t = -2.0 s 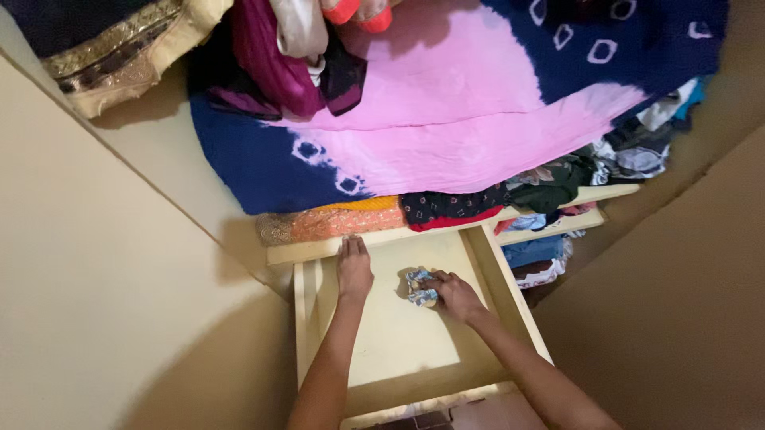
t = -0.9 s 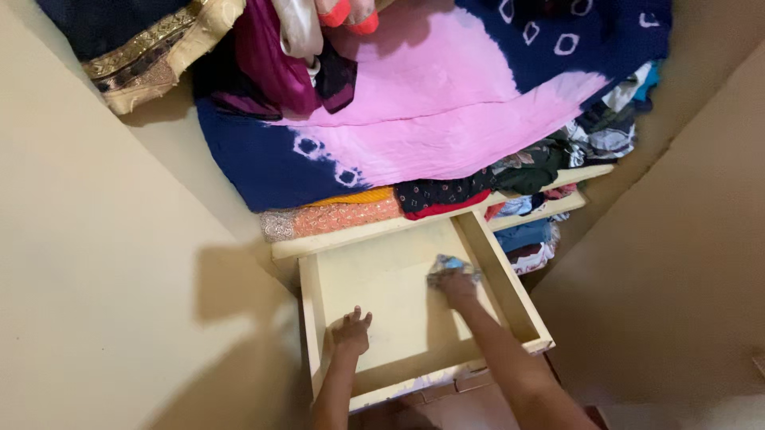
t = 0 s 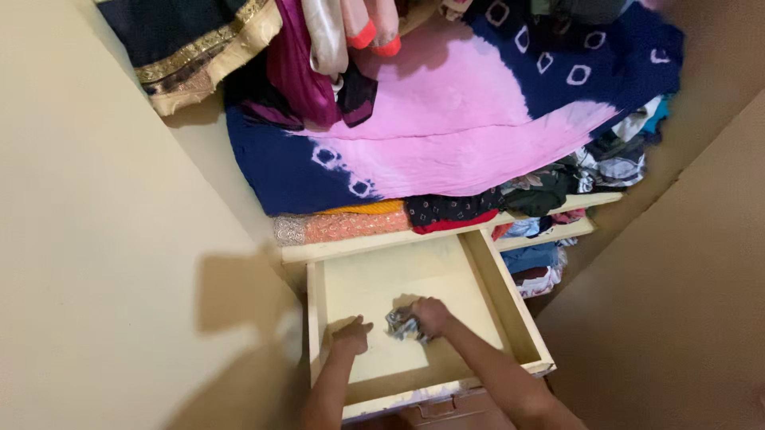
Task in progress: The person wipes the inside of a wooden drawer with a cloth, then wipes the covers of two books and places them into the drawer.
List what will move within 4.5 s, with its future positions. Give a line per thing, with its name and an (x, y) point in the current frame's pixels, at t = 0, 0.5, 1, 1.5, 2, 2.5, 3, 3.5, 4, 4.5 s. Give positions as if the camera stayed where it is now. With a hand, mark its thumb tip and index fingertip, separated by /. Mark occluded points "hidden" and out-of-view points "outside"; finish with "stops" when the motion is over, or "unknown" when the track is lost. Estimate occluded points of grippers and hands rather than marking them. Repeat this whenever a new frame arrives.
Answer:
blue patterned cloth: (405, 322) (459, 304) (415, 272) (383, 272) (394, 264) (363, 270) (438, 254) (412, 284) (461, 296) (426, 302)
left hand: (356, 344)/(371, 321) (364, 334)/(374, 306) (376, 348)/(369, 316) (361, 352)/(372, 310) (364, 351)/(372, 311) (358, 344)/(370, 314) (359, 356)/(368, 311) (364, 357)/(370, 315) (371, 314)/(380, 282) (363, 316)/(381, 295)
right hand: (424, 326)/(405, 321) (466, 326)/(455, 299) (411, 290)/(414, 291) (386, 288)/(389, 284) (391, 268)/(399, 258) (360, 276)/(351, 267) (431, 258)/(425, 243) (418, 301)/(402, 283) (454, 316)/(445, 291) (432, 323)/(416, 310)

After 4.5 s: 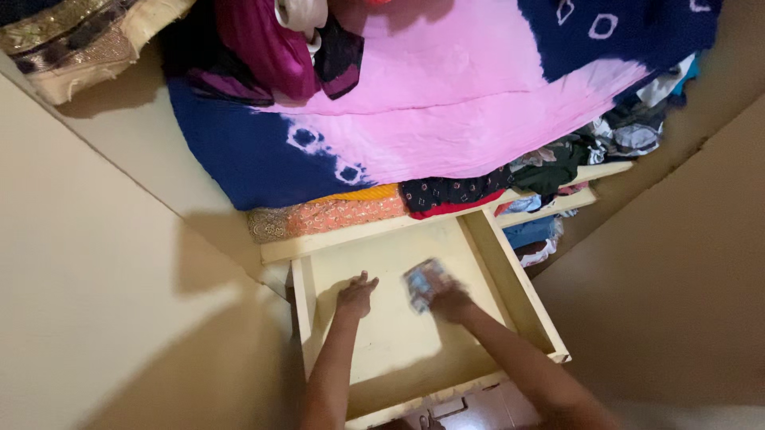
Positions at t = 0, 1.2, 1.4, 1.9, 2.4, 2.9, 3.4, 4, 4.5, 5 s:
blue patterned cloth: (424, 284) (467, 279) (440, 260) (343, 268) (343, 256) (459, 251) (435, 248) (472, 238) (510, 281) (575, 299)
left hand: (358, 303)/(376, 279) (355, 304)/(372, 281) (358, 307)/(373, 281) (365, 315)/(372, 288) (362, 322)/(370, 285) (360, 330)/(369, 282) (356, 323)/(371, 285) (356, 309)/(370, 281) (349, 310)/(366, 276) (349, 307)/(365, 272)
right hand: (432, 306)/(414, 293) (461, 302)/(464, 279) (449, 294)/(439, 266) (363, 282)/(351, 269) (352, 268)/(356, 262) (442, 258)/(453, 238) (428, 261)/(427, 240) (485, 267)/(472, 240) (528, 300)/(507, 283) (579, 335)/(573, 300)

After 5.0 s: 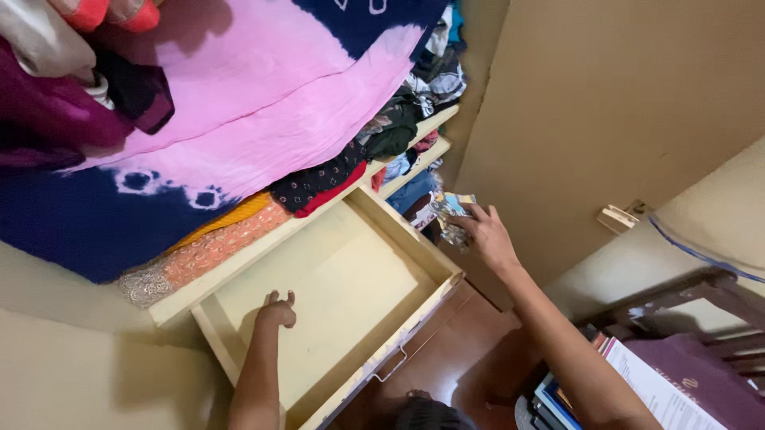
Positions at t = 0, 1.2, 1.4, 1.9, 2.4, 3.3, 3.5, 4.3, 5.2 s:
blue patterned cloth: (453, 219) (584, 284) (635, 320) outside outside outside outside (741, 355) (747, 310)
white and magenta health record booklets: (660, 391) (660, 391) (660, 391) (660, 391) (660, 391) outside outside outside outside
left hand: (290, 323)/(293, 286) (389, 262)/(379, 223) (440, 236)/(425, 198) (580, 322)/(598, 292) (588, 396)/(584, 390) (601, 385)/(589, 384) (618, 401)/(597, 396) (638, 361)/(649, 337) (621, 320)/(629, 325)
right hand: (468, 245)/(452, 220) (594, 308)/(584, 286) (650, 342)/(636, 317) outside outside outside outside (710, 381)/(745, 347) (722, 332)/(764, 309)

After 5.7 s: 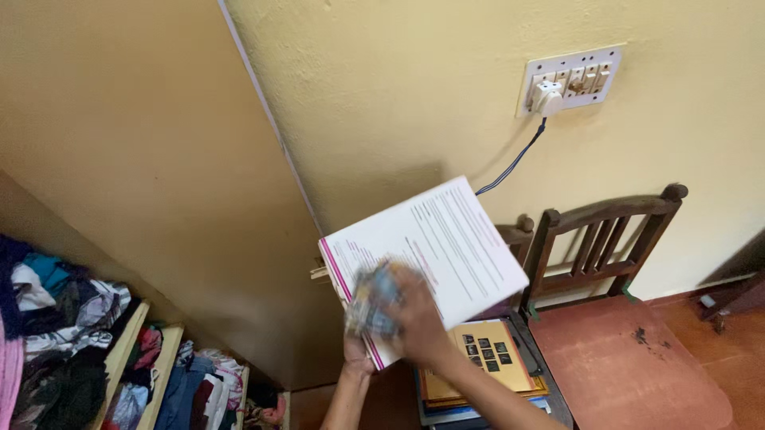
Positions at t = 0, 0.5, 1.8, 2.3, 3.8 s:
blue patterned cloth: (374, 302) (386, 332) (395, 248) (388, 300) (597, 219)
white and magenta health record booklets: (423, 270) (421, 239) (443, 292) (426, 275) (456, 294)
left hand: (359, 311)/(382, 295) (362, 299)/(388, 293) (381, 323)/(399, 319) (366, 324)/(385, 305) (393, 311)/(401, 301)
right hand: (386, 318)/(382, 289) (393, 355)/(380, 324) (409, 263)/(397, 234) (395, 327)/(384, 294) (577, 224)/(590, 223)

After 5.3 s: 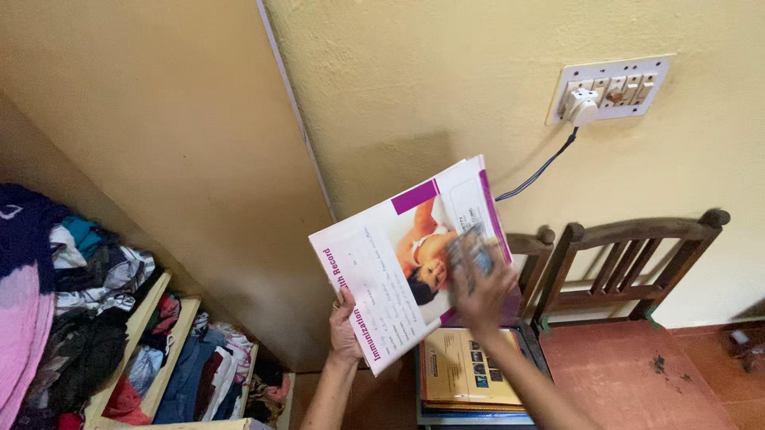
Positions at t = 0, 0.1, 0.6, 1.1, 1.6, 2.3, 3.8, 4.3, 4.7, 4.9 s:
blue patterned cloth: (470, 252) (467, 243) (458, 238) (508, 218) (438, 314) (516, 292) hidden (477, 319) stops
white and magenta health record booklets: (414, 262) (415, 261) (436, 279) (425, 273) (439, 250) (465, 280) (414, 299) (321, 329) (209, 421) outside
left hand: (345, 291)/(372, 273) (349, 289)/(376, 272) (371, 293)/(395, 285) (366, 290)/(388, 280) (364, 280)/(385, 265) (482, 316)/(485, 288) (351, 320)/(351, 320) (254, 369)/(260, 364) outside outside
right hand: (451, 273)/(459, 247) (447, 266)/(449, 248) (443, 245)/(448, 222) (498, 227)/(506, 207) (421, 332)/(423, 314) (488, 283)/(494, 270) (475, 275)/(470, 265) (378, 309)/(373, 283) (295, 379)/(288, 359) (244, 429)/(235, 405)

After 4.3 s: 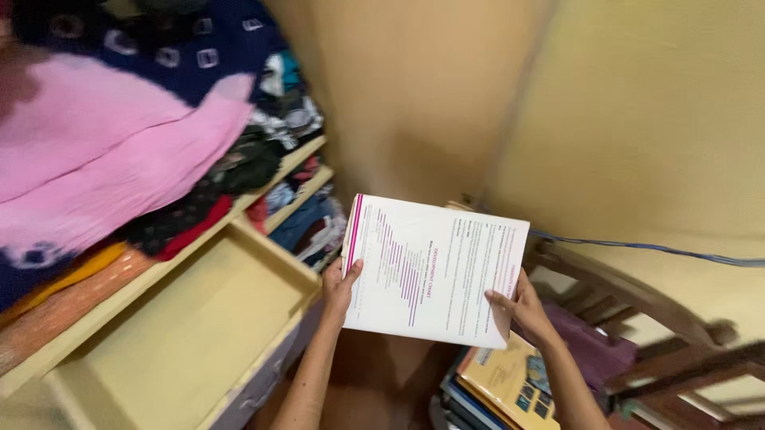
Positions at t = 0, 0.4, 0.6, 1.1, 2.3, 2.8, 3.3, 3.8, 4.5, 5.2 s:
blue patterned cloth: (538, 373) (538, 373) (538, 373) (538, 373) (538, 373) (538, 373) (538, 373) (538, 373) (538, 373) (551, 361)
white and magenta health record booklets: (434, 271) (312, 275) (241, 305) (213, 314) (202, 296) (206, 294) (189, 291) (189, 291) hidden hidden
left hand: (359, 261)/(363, 260) (244, 291)/(252, 286) (171, 337)/(183, 335) (190, 349)/(165, 353) (192, 345)/(179, 325) (192, 344)/(179, 322) (225, 317)/(197, 287) (348, 236)/(319, 211) (477, 346)/(476, 347) (492, 349)/(483, 348)
right hand: (489, 291)/(498, 264) (386, 293)/(387, 272) (324, 297)/(326, 274) (275, 283)/(262, 264) (246, 273)/(218, 274) (253, 274)/(230, 272) (262, 287)/(233, 267) (424, 276)/(417, 236) (573, 404)/(592, 373) (551, 397)/(553, 358)

